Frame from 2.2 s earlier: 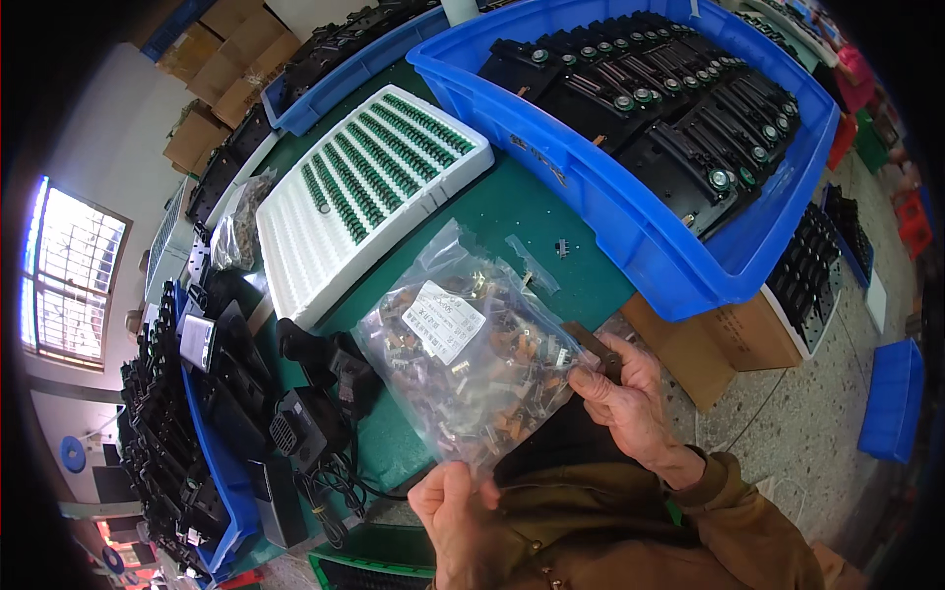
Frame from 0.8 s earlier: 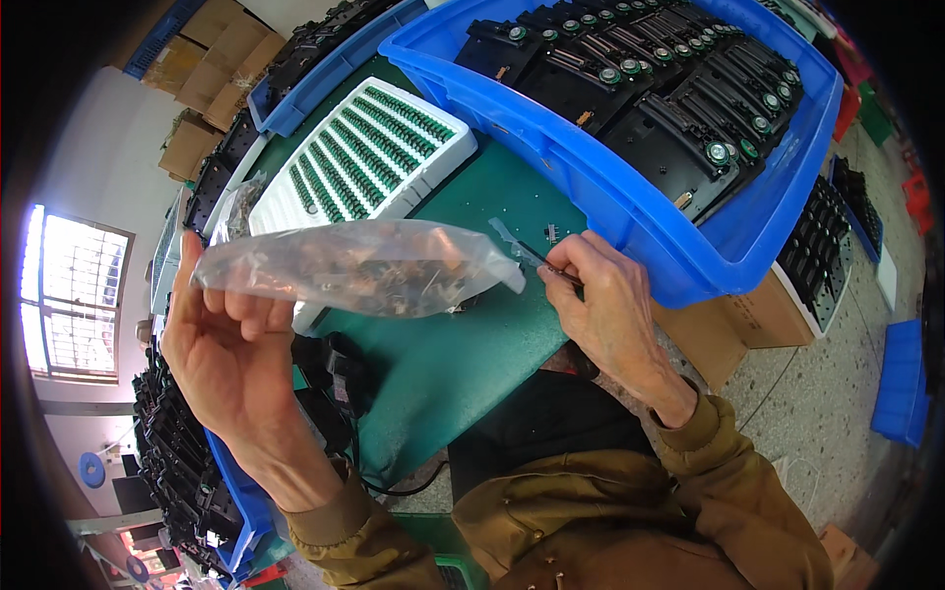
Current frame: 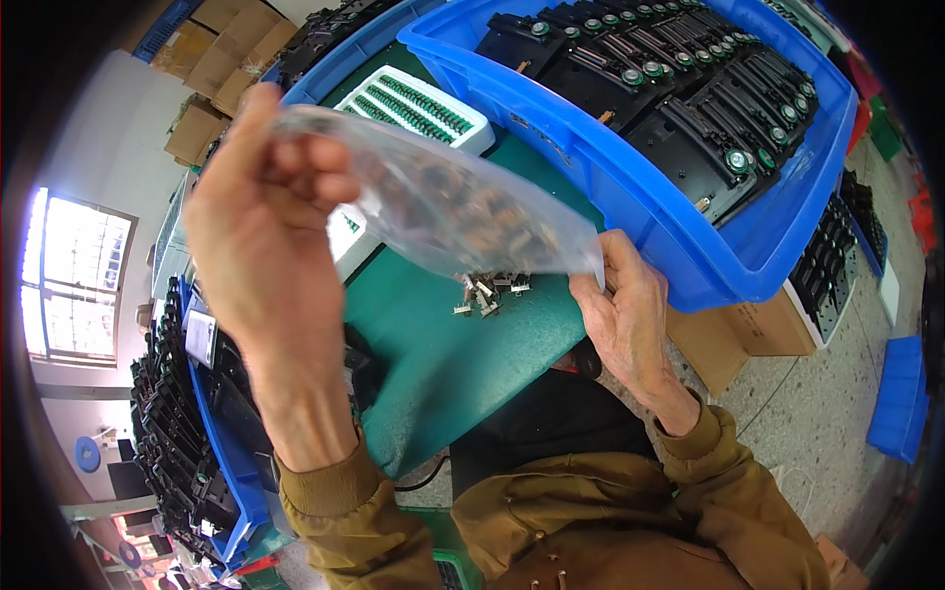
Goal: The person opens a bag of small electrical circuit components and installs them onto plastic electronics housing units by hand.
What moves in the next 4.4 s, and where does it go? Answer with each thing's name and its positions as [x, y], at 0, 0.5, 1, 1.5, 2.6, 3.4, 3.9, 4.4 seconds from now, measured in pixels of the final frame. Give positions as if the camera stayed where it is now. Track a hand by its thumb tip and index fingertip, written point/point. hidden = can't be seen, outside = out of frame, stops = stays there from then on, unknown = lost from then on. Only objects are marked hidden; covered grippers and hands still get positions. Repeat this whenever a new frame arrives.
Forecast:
clear plastic component bag: [450, 202] [466, 209] [470, 198] [475, 196] [487, 193] [439, 190] [431, 183] [421, 193]
dark flat metal blade: hidden hidden hidden hidden hidden [582, 258] [589, 267] [556, 226]
batch of small slide switches: [465, 214] [470, 223] [473, 216] [471, 219] [468, 220] [431, 227] [419, 229] [403, 249]
left hand: [241, 106]/[273, 115] [345, 97]/[380, 138] [324, 220]/[316, 167] [332, 198]/[330, 189] [318, 151]/[339, 141] [291, 187]/[322, 161] [290, 177]/[317, 150] [271, 201]/[296, 161]
right hand: [568, 271]/[583, 266] [570, 268]/[584, 259] [583, 267]/[587, 251] [579, 267]/[582, 236] [567, 261]/[575, 248] [593, 268]/[582, 259] [559, 234]/[566, 211] [528, 190]/[527, 200]

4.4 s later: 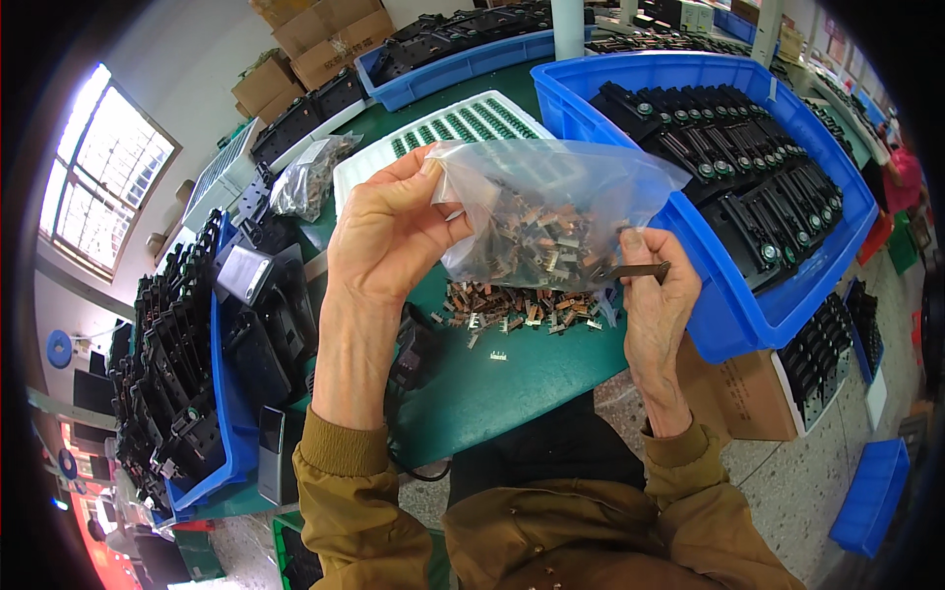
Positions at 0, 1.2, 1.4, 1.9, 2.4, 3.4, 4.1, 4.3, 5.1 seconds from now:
clear plastic component bag: [549, 211] [544, 151] [545, 149] [539, 152] [529, 161] [508, 165] [542, 165] [540, 154] [566, 142]
dark flat metal blade: [635, 271] [618, 135] [633, 115] [614, 118] [621, 133] [625, 105] [647, 111] [624, 128] [564, 315]
batch of small slide switches: [534, 248] [539, 280] stops
left hand: [423, 162]/[453, 140] [420, 169]/[433, 170] [429, 167]/[436, 170] [422, 170]/[429, 176] [402, 174]/[409, 176] [373, 166]/[376, 165] [435, 146]/[444, 146] [479, 141]/[474, 130] [486, 90]/[489, 96]
right hand: [624, 237]/[616, 245] [635, 98]/[638, 111] [633, 84]/[640, 97] [629, 87]/[633, 102] [619, 107]/[620, 121] [626, 90]/[626, 109] [640, 97]/[639, 121] [619, 102]/[617, 116] [558, 290]/[563, 282]

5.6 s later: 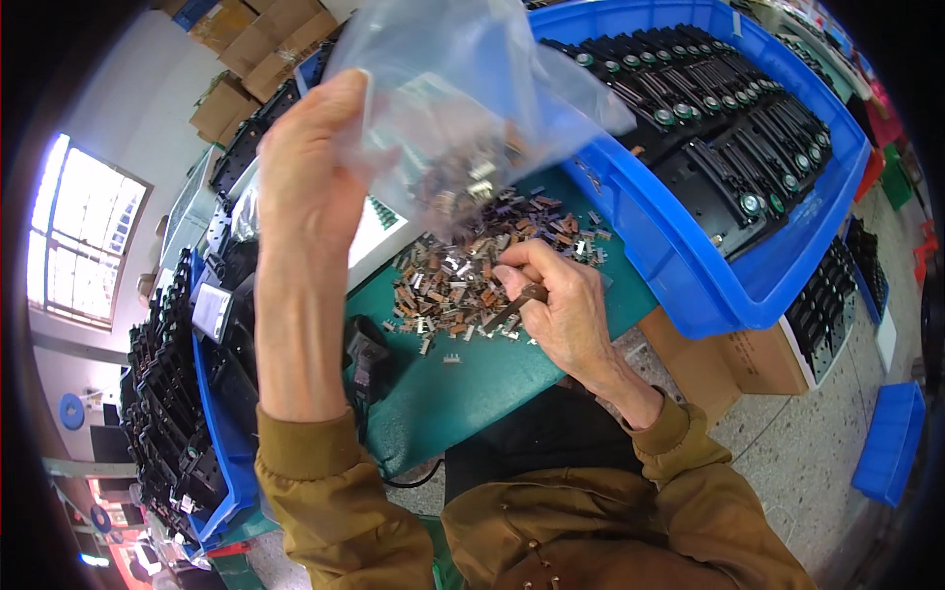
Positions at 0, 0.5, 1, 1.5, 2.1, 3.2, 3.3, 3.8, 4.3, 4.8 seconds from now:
clear plastic component bag: [458, 103] [488, 108] [464, 90] [351, 103] [237, 448] [344, 582] outside outside [415, 574] [456, 585]
dark flat metal blade: [512, 307] [509, 308] [512, 307] hidden hidden hidden hidden [427, 558] [447, 538] hidden
left hand: [359, 78]/[372, 77] [362, 57]/[376, 57] [328, 60]/[350, 54] [228, 157]/[255, 138] [212, 481]/[223, 467] outside outside outside outside outside/[479, 583]
right hand: [502, 277]/[508, 267] [505, 281]/[510, 270] [508, 283]/[508, 269] [513, 275]/[512, 262] [541, 274]/[530, 255] [392, 557]/[394, 555] [397, 560]/[402, 559] [421, 567]/[399, 556] [436, 551]/[437, 551] [407, 550]/[411, 525]

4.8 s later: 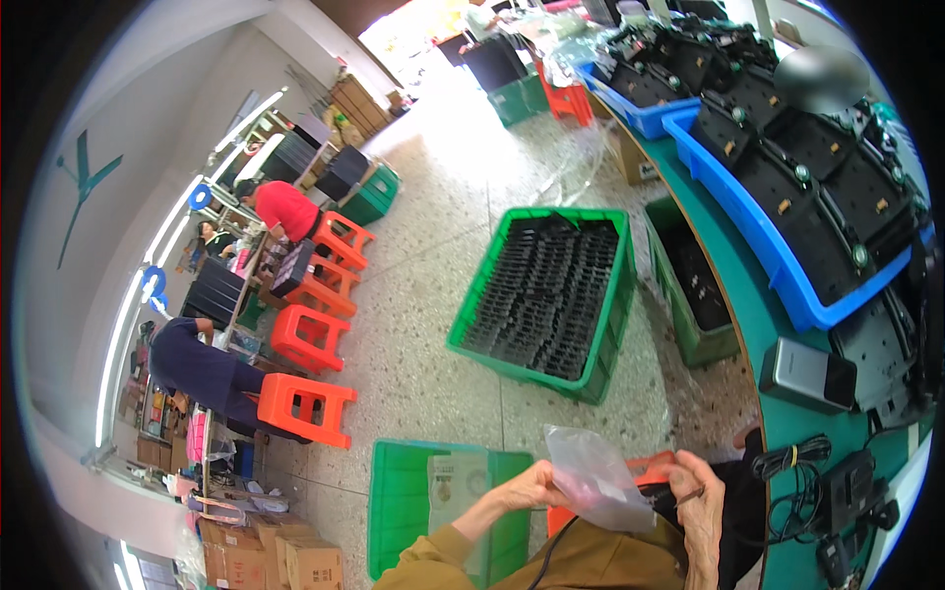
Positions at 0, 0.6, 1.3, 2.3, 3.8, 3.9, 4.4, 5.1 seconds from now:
clear plastic component bag: [598, 479] [615, 464] [625, 464] [612, 493] [557, 399] [552, 395] [565, 417] [610, 422]
left hand: [571, 504]/[586, 493] [599, 513]/[612, 489] [565, 474]/[585, 446] [599, 474]/[604, 467] [505, 381]/[511, 381] [500, 385]/[505, 385] [528, 401]/[533, 403] [578, 463]/[577, 449]
right hand: [673, 473]/[682, 457] [692, 461]/[684, 441] [677, 476]/[684, 470] [667, 491]/[676, 483] [676, 505]/[675, 495] [680, 501]/[673, 497] [710, 497]/[693, 490] [695, 554]/[682, 555]

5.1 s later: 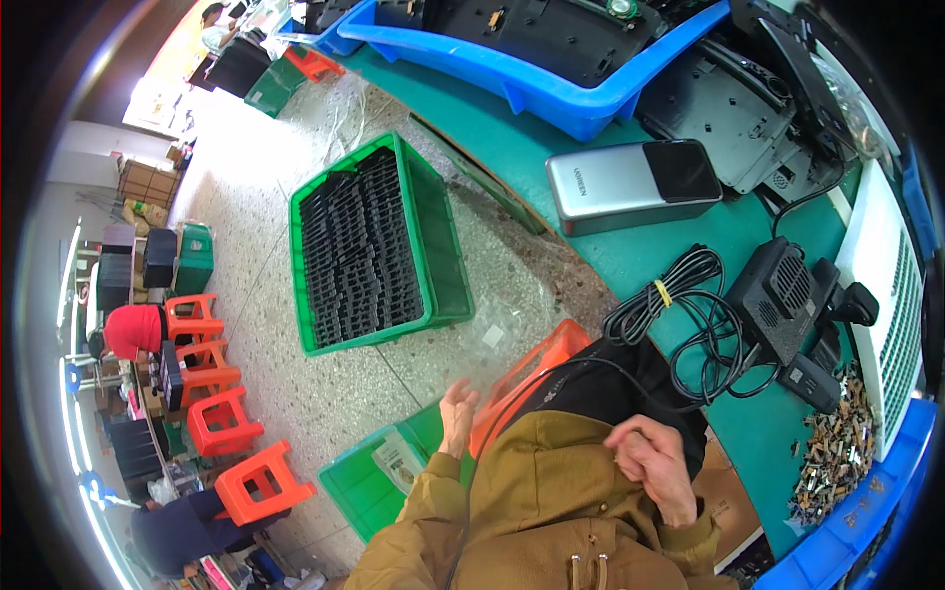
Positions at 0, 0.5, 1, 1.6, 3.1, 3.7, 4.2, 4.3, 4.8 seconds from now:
left hand: [475, 391]/[467, 378] [535, 325]/[540, 312] [635, 334]/[641, 316] [650, 266]/[654, 262] [646, 271]/[645, 278] stops
right hand: [627, 439]/[613, 446] [697, 473]/[688, 472] [663, 542]/[664, 530] [677, 494]/[690, 468] [673, 463]/[678, 443] [655, 453]/[658, 435] [638, 435]/[639, 420] stops

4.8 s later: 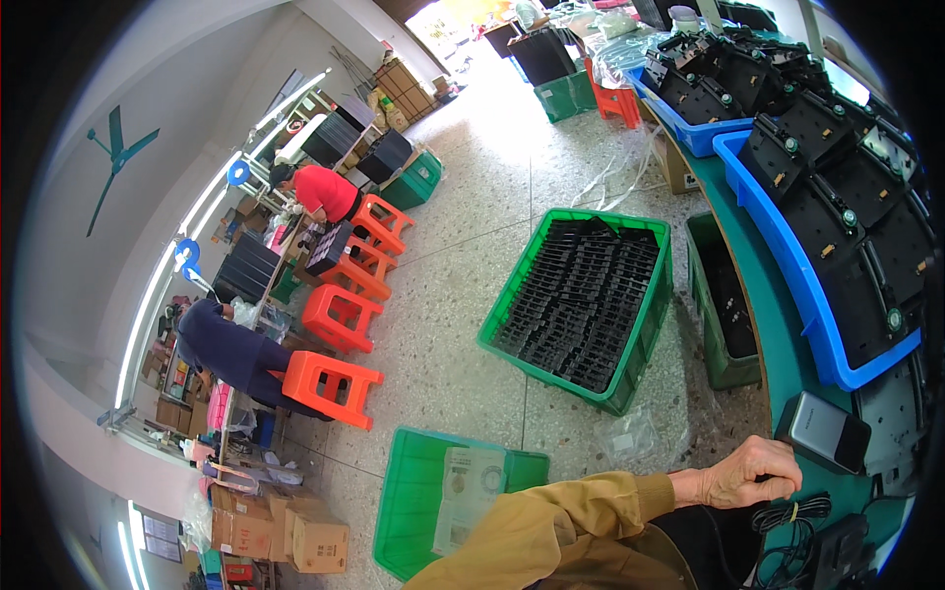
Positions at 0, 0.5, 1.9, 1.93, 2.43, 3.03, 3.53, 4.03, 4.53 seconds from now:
left hand: [791, 489]/[788, 491] [792, 494]/[790, 489] [782, 498]/[787, 491] [783, 499]/[788, 492] [770, 507]/[780, 497] [763, 486]/[765, 481] [766, 453]/[773, 456] [771, 459]/[775, 461] [766, 474]/[770, 473]
right hand: [666, 589]/[674, 580] [670, 585]/[674, 577] outside outside outside outside outside outside outside

